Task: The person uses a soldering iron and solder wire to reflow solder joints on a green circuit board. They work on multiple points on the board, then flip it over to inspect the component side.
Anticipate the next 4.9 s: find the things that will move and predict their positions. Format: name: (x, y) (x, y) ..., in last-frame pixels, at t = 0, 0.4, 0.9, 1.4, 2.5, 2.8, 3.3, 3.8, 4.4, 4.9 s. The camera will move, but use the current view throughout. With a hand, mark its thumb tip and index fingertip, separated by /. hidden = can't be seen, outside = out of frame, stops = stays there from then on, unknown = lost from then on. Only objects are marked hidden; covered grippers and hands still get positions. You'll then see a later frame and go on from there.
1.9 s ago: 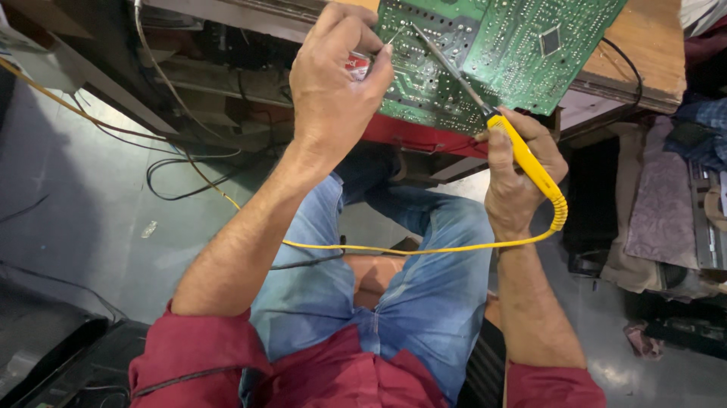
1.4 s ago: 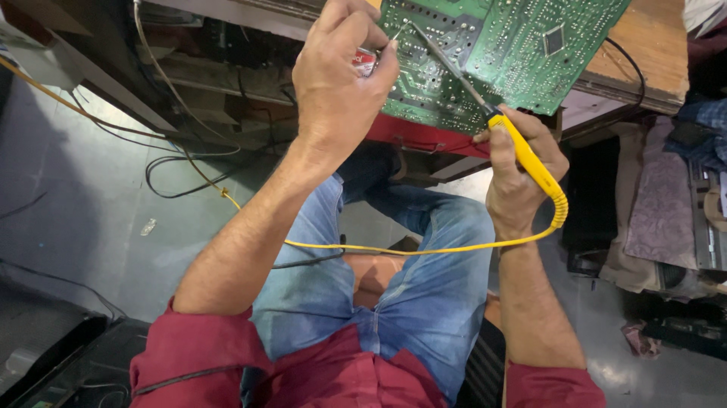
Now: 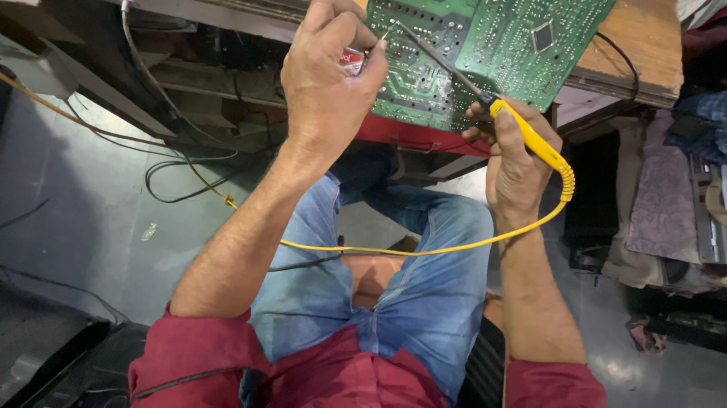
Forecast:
yellow soldering iron: (510, 118) (507, 120) (494, 133) (495, 130) (500, 134) (495, 133) (501, 132) (520, 129) (520, 132) (513, 130)
solder wire spool with red label: (351, 61) (348, 65) (351, 67) (354, 65) (351, 72) (350, 73) (350, 73) (351, 74) (365, 73) (372, 65)
left hand: (382, 46)/(369, 50) (380, 49)/(363, 51) (381, 53)/(367, 54) (382, 48)/(369, 52) (378, 57)/(365, 57) (377, 62)/(365, 60) (377, 60)/(366, 58) (380, 60)/(368, 57) (393, 61)/(380, 60) (398, 54)/(385, 53)
right hand: (508, 114)/(497, 99) (499, 117)/(499, 98) (475, 134)/(490, 111) (474, 133)/(491, 107) (483, 132)/(497, 112) (475, 134)/(489, 111) (484, 131)/(499, 108) (509, 129)/(524, 106) (511, 126)/(519, 112) (500, 129)/(511, 114)

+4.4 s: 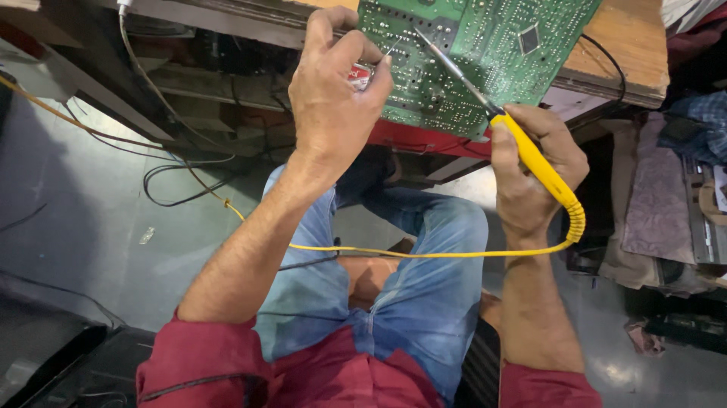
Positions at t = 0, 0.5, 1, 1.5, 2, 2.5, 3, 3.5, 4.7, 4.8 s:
yellow soldering iron: (511, 133) (505, 130) (517, 115) (530, 103) (514, 115) (501, 121) (497, 124) (494, 123) stops
right hand: (502, 127)/(510, 113) (492, 129)/(502, 115) (502, 115)/(512, 95) (519, 96)/(515, 86) (500, 113)/(510, 99) (485, 123)/(500, 94) (480, 124)/(499, 99) (478, 124)/(495, 104) (475, 126)/(490, 107) (475, 127)/(490, 108)

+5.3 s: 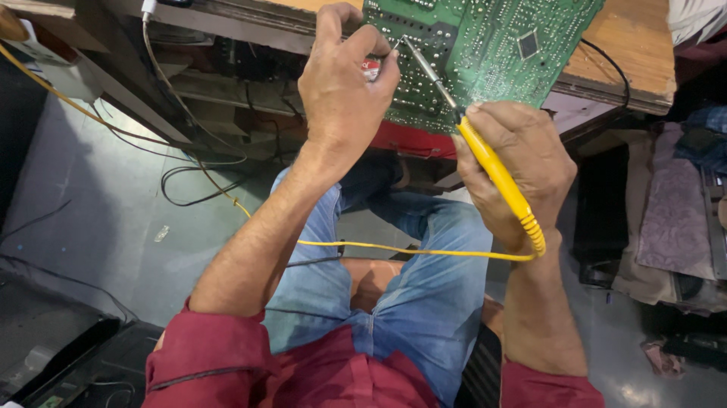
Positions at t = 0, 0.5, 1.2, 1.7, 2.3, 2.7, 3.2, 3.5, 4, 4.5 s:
yellow soldering iron: (475, 141) (490, 136) (512, 119) (494, 127) (492, 131) (483, 134) (480, 135) (491, 136) (484, 135) (513, 126)
right hand: (458, 133)/(473, 118) (473, 133)/(491, 111) (494, 122)/(506, 104) (478, 127)/(493, 107) (476, 131)/(490, 111) (467, 134)/(482, 116) (463, 132)/(481, 116) (477, 136)/(494, 115) (468, 133)/(486, 115) (497, 121)/(510, 106)

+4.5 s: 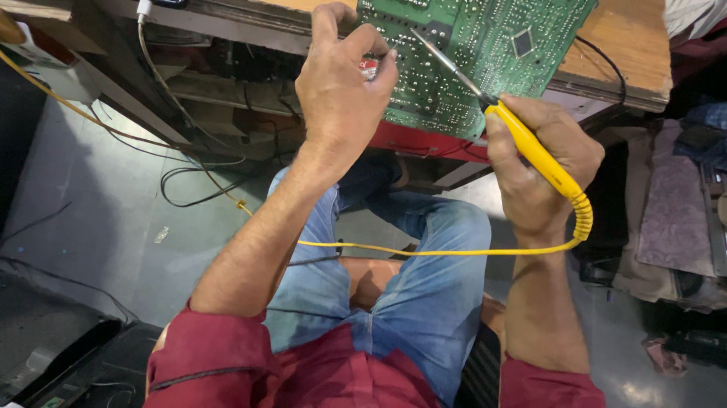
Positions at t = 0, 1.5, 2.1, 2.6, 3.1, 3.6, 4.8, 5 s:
yellow soldering iron: (509, 124) (553, 9) (529, 10) (552, 20) (543, 33) (532, 62) (439, 19) (436, 18)
solder wire spool with red label: (368, 68) (370, 60) (368, 61) (371, 60) (372, 60) (372, 61) (370, 85) (368, 84)
left hand: (393, 54)/(381, 54) (390, 53)/(377, 51) (391, 52)/(378, 52) (393, 52)/(382, 49) (391, 48)/(381, 47) (392, 51)/(381, 50) (390, 75)/(379, 67) (390, 79)/(378, 70)
right hand: (493, 119)/(505, 104) (552, 14)/outside (546, 19)/(549, 4) (544, 29)/(559, 11) (540, 42)/(539, 33) (527, 60)/(527, 54) (522, 29)/(521, 22) (516, 50)/(513, 45)

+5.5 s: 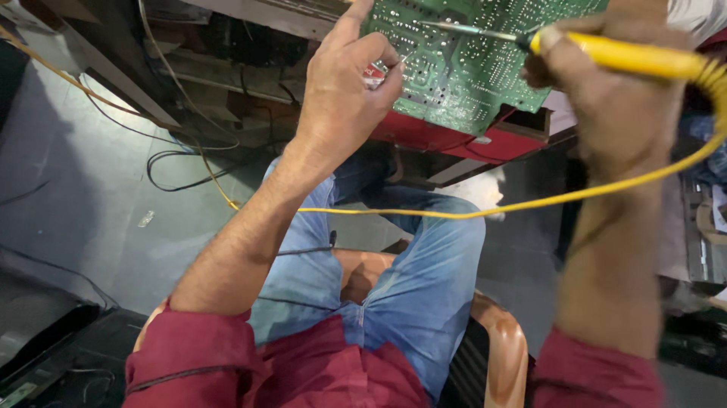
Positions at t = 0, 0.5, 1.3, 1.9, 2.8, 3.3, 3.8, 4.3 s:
yellow soldering iron: (557, 44) (501, 123) (456, 151) (451, 155) (433, 158) stops
solder wire spool with red label: (374, 75) (364, 73) (362, 74) (365, 69) (374, 4) (377, 6) stops
left hand: (397, 70)/(387, 62) (395, 70)/(383, 61) (393, 63)/(379, 59) (391, 60)/(379, 54) (388, 15)/(384, 6) unknown
right hand: (553, 40)/(547, 46) (496, 114)/(497, 107) (452, 149)/(459, 133) (438, 149)/(458, 132) (425, 152)/(426, 136) (431, 148)/(433, 136) (419, 160)/(424, 140) (425, 160)/(429, 138)

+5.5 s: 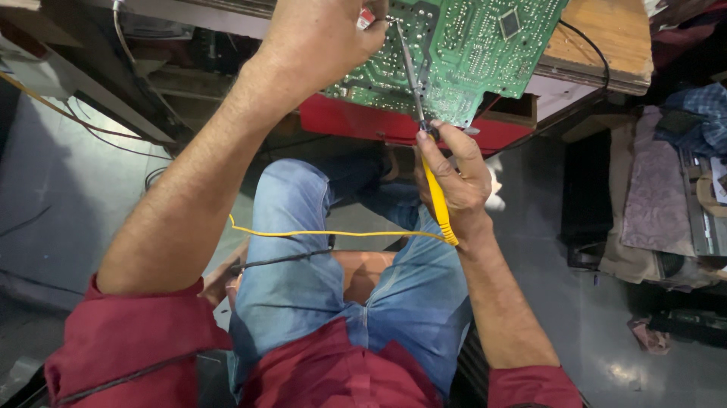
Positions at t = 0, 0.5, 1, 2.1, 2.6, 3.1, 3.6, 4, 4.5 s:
right hand: (416, 154)/(417, 136) (424, 145)/(430, 129) (415, 157)/(420, 132) (417, 152)/(417, 134) (416, 148)/(414, 133) (406, 157)/(406, 136) (406, 156)/(407, 135) (403, 162)/(407, 139) (402, 162)/(402, 140)

